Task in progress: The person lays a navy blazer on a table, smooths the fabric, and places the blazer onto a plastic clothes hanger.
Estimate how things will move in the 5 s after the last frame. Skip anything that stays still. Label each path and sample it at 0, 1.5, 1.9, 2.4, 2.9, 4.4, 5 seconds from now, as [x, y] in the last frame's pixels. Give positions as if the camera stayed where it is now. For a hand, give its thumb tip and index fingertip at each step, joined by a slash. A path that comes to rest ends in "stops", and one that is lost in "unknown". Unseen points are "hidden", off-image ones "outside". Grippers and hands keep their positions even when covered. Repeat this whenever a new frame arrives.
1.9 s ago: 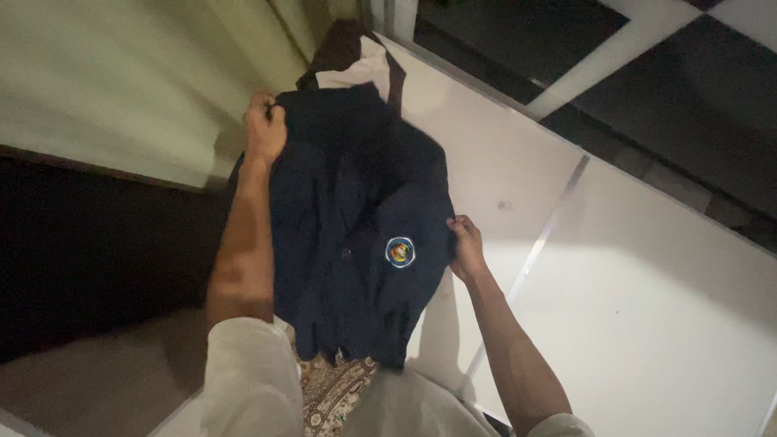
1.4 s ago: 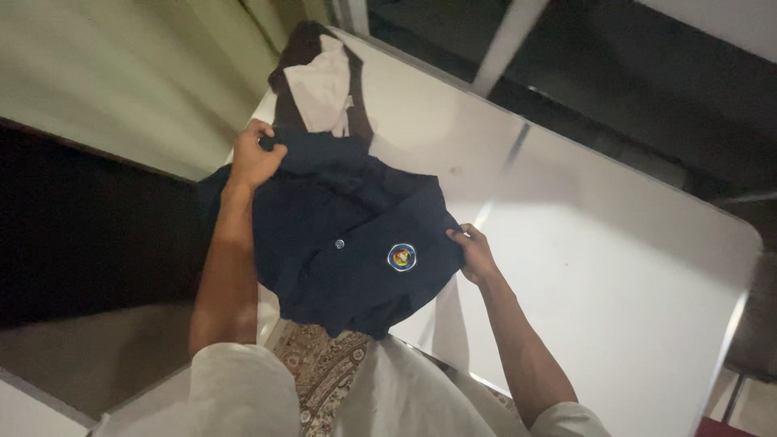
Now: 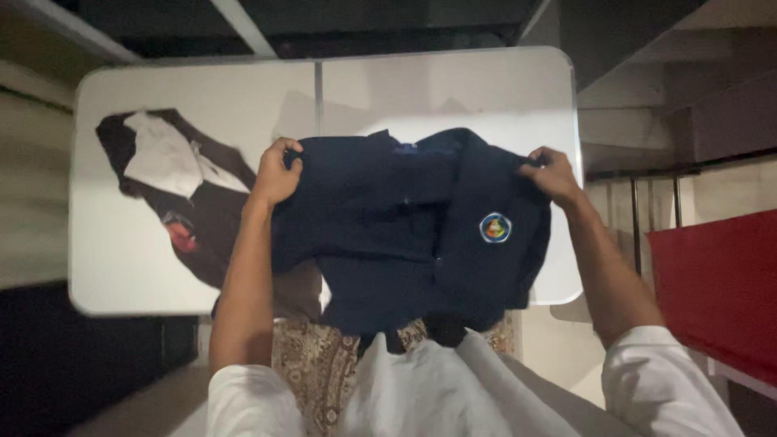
navy blazer with badge: [410, 225] [422, 224] [420, 242] [428, 249] [419, 239] [401, 214] [418, 197]
left hand: [297, 164]/[296, 152] [366, 300]/[340, 298] [379, 332]/[366, 334] [352, 311]/[344, 329] [354, 326]/[348, 330] [441, 202]/[423, 179] [456, 192]/[446, 168]
right hand: [523, 171]/[530, 167] [539, 271]/[549, 267] [501, 335]/[520, 329] [533, 310]/[549, 316] [492, 340]/[505, 336] [417, 97]/[418, 94] [514, 141]/[525, 125]

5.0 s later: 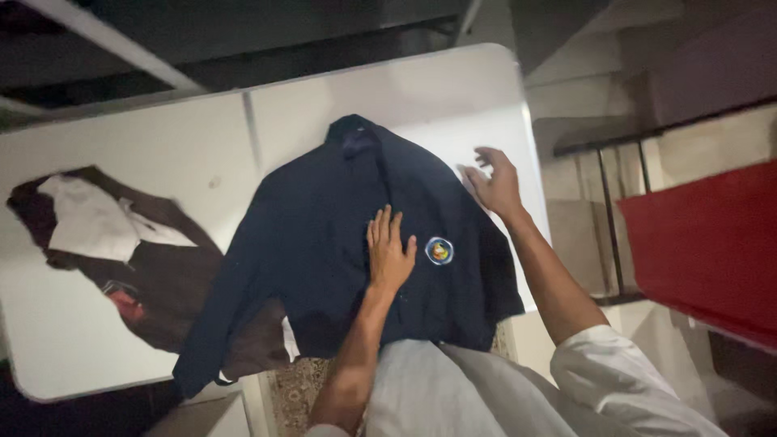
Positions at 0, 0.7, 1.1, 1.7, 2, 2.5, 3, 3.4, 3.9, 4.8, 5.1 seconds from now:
navy blazer with badge: [374, 243] [365, 236] [368, 233] [385, 231] [384, 230] [382, 233] [394, 241] [398, 259] [409, 250] stops
brown and white garment: [140, 267] [140, 267] [140, 267] [140, 267] [140, 267] [140, 267] [140, 267] [140, 267] [180, 278] [104, 340] [70, 368]
left hand: [413, 235]/[398, 210] [446, 182]/[449, 146] [458, 182]/[455, 153] [476, 175]/[480, 142] [475, 138]/[445, 127] [454, 124]/[445, 109] [402, 136]/[392, 118] [255, 259]/[235, 254] [227, 293]/[167, 310] [125, 371]/[64, 370] [114, 376]/[68, 377]
right hand: [467, 169]/[477, 149] [561, 227]/[568, 211] [563, 200]/[566, 191] [511, 174]/[516, 162] [525, 157]/[532, 150] [530, 162]/[539, 156] [518, 166]/[533, 145] [407, 196]/[414, 172] [287, 292]/[277, 255] [292, 295]/[280, 258] [293, 293]/[285, 255]

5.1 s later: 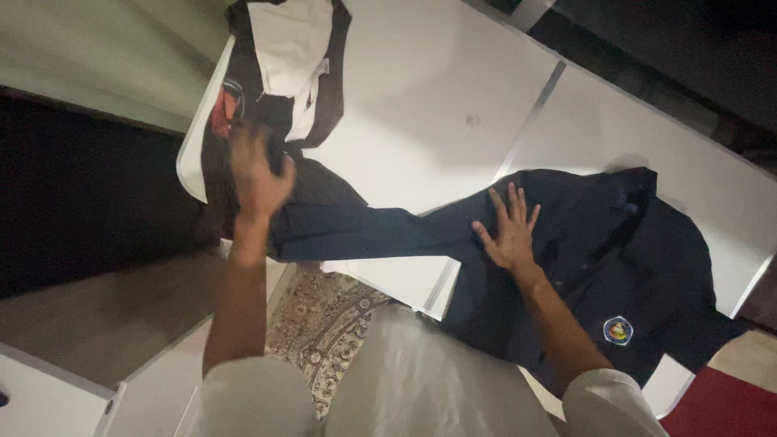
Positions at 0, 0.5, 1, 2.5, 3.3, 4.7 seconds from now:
navy blazer with badge: [571, 273] [554, 277] [556, 279] [579, 261] [596, 256] [588, 254]
left hand: [288, 160]/[264, 128] [307, 224]/[303, 215] [275, 211]/[262, 205] [496, 175]/[495, 149] [578, 111]/[566, 107] [489, 309]/[462, 302]
right hand: [473, 225]/[493, 190] [535, 196]/[522, 168] [532, 177]/[535, 162] [684, 254]/[703, 247] [776, 209]/[775, 210] [649, 369]/[650, 365]

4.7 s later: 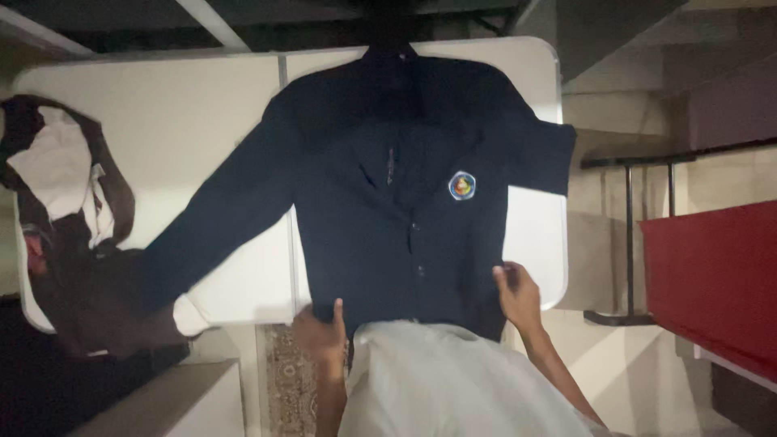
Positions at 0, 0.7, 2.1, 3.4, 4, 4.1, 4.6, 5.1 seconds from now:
navy blazer with badge: [401, 200] [400, 216] [385, 245] [382, 218] [400, 198] [400, 195] [403, 189] [395, 198]
left hand: [339, 300]/[315, 307] [302, 301]/[301, 295] [271, 309]/[265, 300] [362, 202]/[358, 191] [434, 98]/[422, 92] [435, 97]/[424, 94] [371, 163]/[360, 148] [404, 228]/[360, 200]
right hand: [496, 269]/[506, 263] [494, 306]/[511, 285] [463, 356]/[478, 340] [472, 274]/[482, 263] [434, 252]/[438, 218] [433, 251]/[436, 217] [425, 175]/[432, 156] [384, 105]/[397, 97]

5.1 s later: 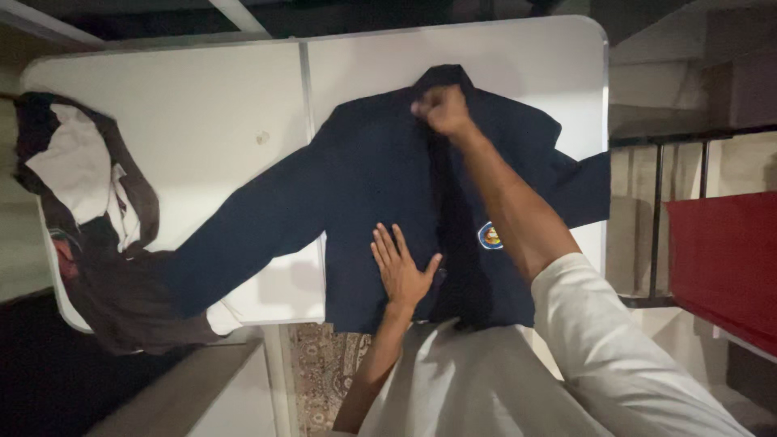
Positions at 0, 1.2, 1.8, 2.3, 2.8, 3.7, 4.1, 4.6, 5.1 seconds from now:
navy blazer with badge: [427, 218] [415, 207] [414, 205] [440, 235] [447, 252] [467, 248] [459, 237] [456, 220] [458, 219]
left hand: [437, 253]/[392, 224] [543, 135]/[552, 108] [535, 134]/[533, 113] [431, 206]/[418, 182] [383, 262]/[360, 238] [398, 248]/[367, 226] [541, 175]/[548, 149] [588, 135]/[581, 125] [578, 129]/[576, 110]
right hand: [415, 117]/[428, 107] [597, 177]/[603, 177] [606, 184]/[611, 196] [551, 212]/[571, 192] [495, 206]/[513, 174] [547, 203]/[563, 182] [635, 190]/[635, 185] [630, 182]/[638, 182] [643, 198]/[656, 187]

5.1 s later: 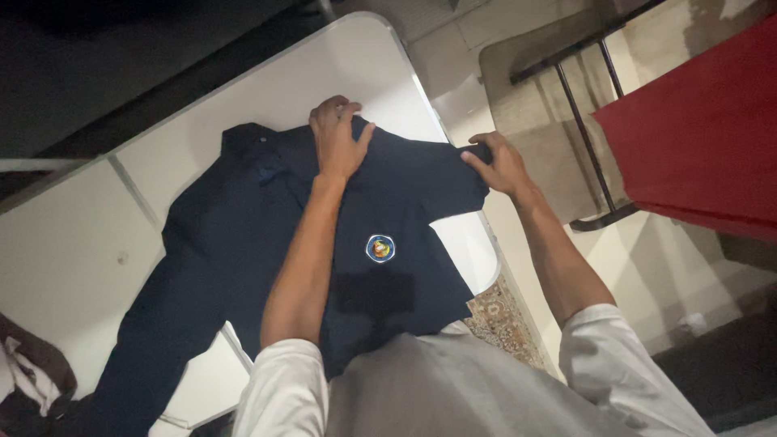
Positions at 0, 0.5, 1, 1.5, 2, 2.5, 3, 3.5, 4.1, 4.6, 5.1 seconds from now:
navy blazer with badge: [318, 249] [331, 258] [341, 253] [346, 237] [373, 227] [373, 227] [373, 227] [384, 234] [381, 234] [379, 237] [371, 253]
left hand: [372, 129]/[359, 115] [279, 255]/[256, 244] [273, 262]/[238, 251] [260, 243]/[225, 231] [301, 270]/[271, 254] [306, 345]/[276, 334] [356, 388]/[329, 371] [357, 422]/[338, 435] outside outside outside
right hand: [464, 156]/[475, 140] [390, 225]/[391, 186] [354, 209]/[357, 168] [341, 188]/[345, 148] [339, 252]/[339, 214] [414, 271]/[420, 242] [459, 332]/[460, 305] [542, 351]/[557, 346] [533, 385]/[530, 373] [553, 387]/[550, 377] [521, 375]/[517, 363]

